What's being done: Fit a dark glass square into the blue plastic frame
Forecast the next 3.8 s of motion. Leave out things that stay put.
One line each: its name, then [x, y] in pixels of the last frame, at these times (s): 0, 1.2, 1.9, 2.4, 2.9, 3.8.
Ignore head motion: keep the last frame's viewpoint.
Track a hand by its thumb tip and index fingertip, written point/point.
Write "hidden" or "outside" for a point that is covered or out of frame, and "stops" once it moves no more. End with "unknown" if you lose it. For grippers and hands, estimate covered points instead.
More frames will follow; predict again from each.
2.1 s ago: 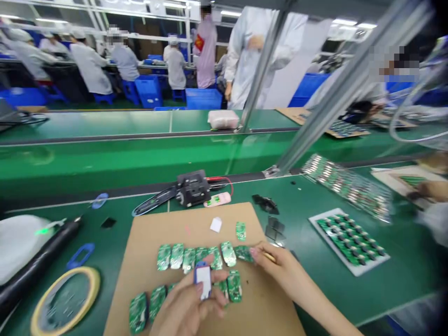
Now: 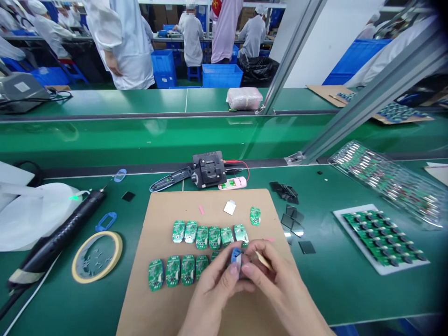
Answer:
blue plastic frame: [237, 259] [180, 257] [179, 256] [214, 262] [248, 267] [241, 263]
dark glass square: hidden hidden hidden hidden [251, 270] [242, 262]
small yellow-handled knife: [262, 259] [229, 201] [204, 216] [234, 273] [275, 284] [288, 231]
white backlight panel: [230, 207] [225, 208] [177, 207] stops
white backlight panel: [238, 263] [186, 258] [188, 256] [217, 270] [239, 251] [266, 228]
left hand: [237, 262]/[242, 245] [183, 253]/[193, 237] [171, 248]/[192, 242] [213, 259]/[224, 245] [248, 266]/[255, 254] [232, 253]/[249, 244]
right hand: [244, 259]/[246, 257] [223, 212]/[225, 204] [187, 218]/[185, 220] [228, 263]/[219, 262] [261, 282]/[265, 288] [273, 229]/[270, 223]

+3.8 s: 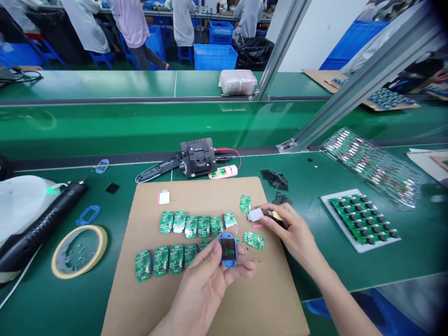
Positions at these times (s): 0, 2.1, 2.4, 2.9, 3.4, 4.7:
blue plastic frame: [227, 250] [222, 288] [222, 292] [224, 293] hidden [207, 268]
dark glass square: hidden [299, 231] [297, 231] [295, 230] [307, 244] [225, 259]
dark glass square: [228, 249] [264, 280] stops
small yellow-handled knife: [276, 217] [316, 235] [314, 233] [315, 232] [324, 244] [276, 274]
left hand: [219, 241]/[236, 231] [240, 275]/[238, 278] [243, 280]/[242, 288] [245, 281]/[241, 290] unknown
right hand: [262, 216]/[259, 210] [295, 238]/[297, 228] [295, 234]/[299, 228] [296, 235]/[300, 229] [300, 240]/[308, 237] [237, 251]/[235, 253]

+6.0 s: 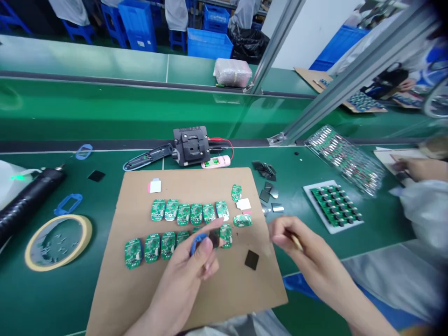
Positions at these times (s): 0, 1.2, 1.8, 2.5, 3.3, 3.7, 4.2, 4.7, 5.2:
blue plastic frame: [198, 244] hidden hidden [230, 290] [214, 265] [211, 273] [210, 255] [213, 258] [215, 258]
dark glass square: [214, 238] hidden hidden hidden [238, 260] [242, 258] [231, 249] [232, 255] [234, 255]
small yellow-handled knife: [297, 242] [262, 260] [262, 260] [297, 257] [288, 284] [293, 278] [264, 239] hidden hidden
left hand: [211, 238]/[220, 226] [225, 319]/[255, 305] [235, 309]/[259, 296] [246, 284]/[254, 269] [239, 264]/[236, 244] [246, 271]/[235, 240] [230, 247]/[235, 235] [229, 252]/[241, 248] [232, 253]/[244, 246]
right hand: [279, 239]/[280, 250] [265, 257]/[259, 262] [263, 254]/[258, 257] [271, 244]/[272, 253] [249, 271]/[258, 253] [251, 270]/[251, 252] [257, 262]/[251, 237] [248, 244]/[247, 255] [247, 245]/[246, 255]

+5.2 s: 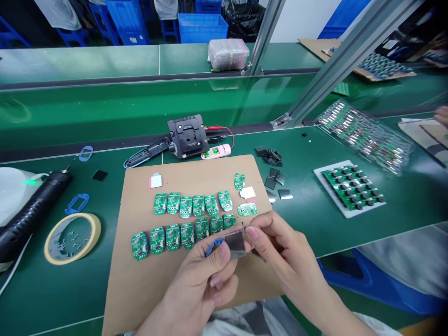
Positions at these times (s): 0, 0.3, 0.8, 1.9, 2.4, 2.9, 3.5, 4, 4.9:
blue plastic frame: [214, 246] [214, 247] [218, 248] [219, 254] [237, 281] [229, 290] [237, 304] [233, 293] [242, 305]
dark glass square: [235, 243] [235, 244] [237, 241] [237, 253] [260, 278] [252, 284] [253, 296] [252, 288] [258, 303]
small yellow-handled knife: hidden hidden [269, 240] hidden hidden hidden [291, 265] [292, 258] [293, 247]
left hand: [231, 241]/[244, 233] [232, 242]/[244, 235] [237, 242]/[246, 235] [239, 251]/[242, 245] [269, 288]/[266, 274] [259, 293]/[258, 273] [249, 306]/[261, 290] [255, 297]/[261, 281] [256, 310]/[265, 295]
right hand: [248, 232]/[249, 242] [246, 234]/[250, 244] [244, 240]/[262, 249] [286, 234]/[292, 248] [288, 256]/[288, 273] [279, 245]/[281, 262] [270, 252]/[273, 266] [274, 257]/[277, 274] [270, 243]/[275, 257]

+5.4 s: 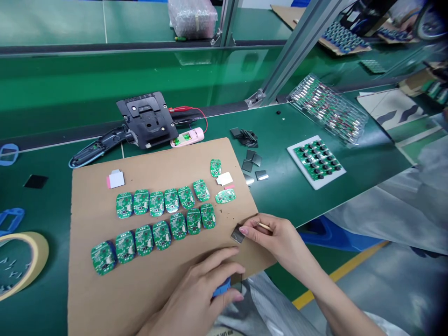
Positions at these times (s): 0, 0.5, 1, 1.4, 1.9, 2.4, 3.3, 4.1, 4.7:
blue plastic frame: [222, 287] [226, 287] [228, 281] [160, 260] [3, 317] outside [46, 282] [47, 290] [128, 228]
dark glass square: [237, 282] [237, 277] [237, 273] [186, 250] [42, 280] [28, 267] [91, 248] [105, 238] [172, 197]
dark glass square: [238, 233] [238, 233] [238, 233] [235, 229] [82, 197] [52, 195] stops
small yellow-handled knife: [263, 229] [263, 226] [270, 217] [247, 222] [74, 187] [76, 226] [161, 189] [149, 182] [149, 182]
left hand: [233, 293]/[245, 279] [227, 283]/[242, 272] [221, 279]/[242, 270] [181, 254]/[194, 237] [1, 299]/[71, 249] outside/[50, 232] [113, 249]/[57, 220] [113, 253]/[45, 218] [111, 220]/[128, 194]
right hand: [241, 226]/[243, 234] [240, 225]/[242, 232] [249, 217]/[253, 214] [234, 231]/[237, 219] [76, 210]/[66, 191] [24, 257]/[8, 242] [124, 216]/[139, 202] [118, 245]/[107, 221] [201, 204]/[167, 180]

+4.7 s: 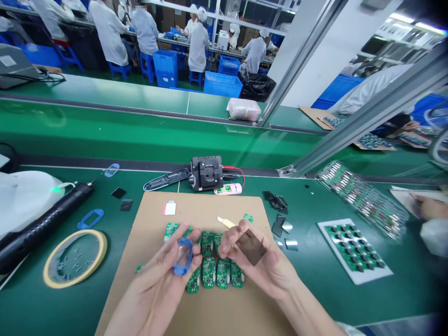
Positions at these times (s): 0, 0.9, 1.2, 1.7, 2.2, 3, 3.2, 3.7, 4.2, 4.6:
blue plastic frame: [183, 257] [198, 269] [198, 268] [198, 276] [193, 274] [214, 280] [206, 273] [206, 275] [209, 254] [213, 260]
dark glass square: [251, 247] [229, 267] [223, 257] [217, 268] [232, 249] [227, 268] [222, 274] [215, 275] [224, 261] [219, 263]
left hand: [178, 245]/[185, 225] [184, 259]/[203, 240] [182, 259]/[207, 243] [184, 269]/[208, 245] [178, 266]/[199, 244] [206, 264]/[220, 244] [198, 268]/[211, 244] [201, 276]/[215, 244] [198, 247]/[202, 243] [211, 260]/[213, 231]
right hand: [277, 260]/[243, 232] [238, 288]/[229, 248] [232, 276]/[220, 242] [226, 290]/[214, 251] [246, 252]/[226, 236] [219, 293]/[220, 242] [215, 294]/[212, 248] [212, 291]/[204, 243] [222, 274]/[218, 234] [220, 267]/[211, 236]

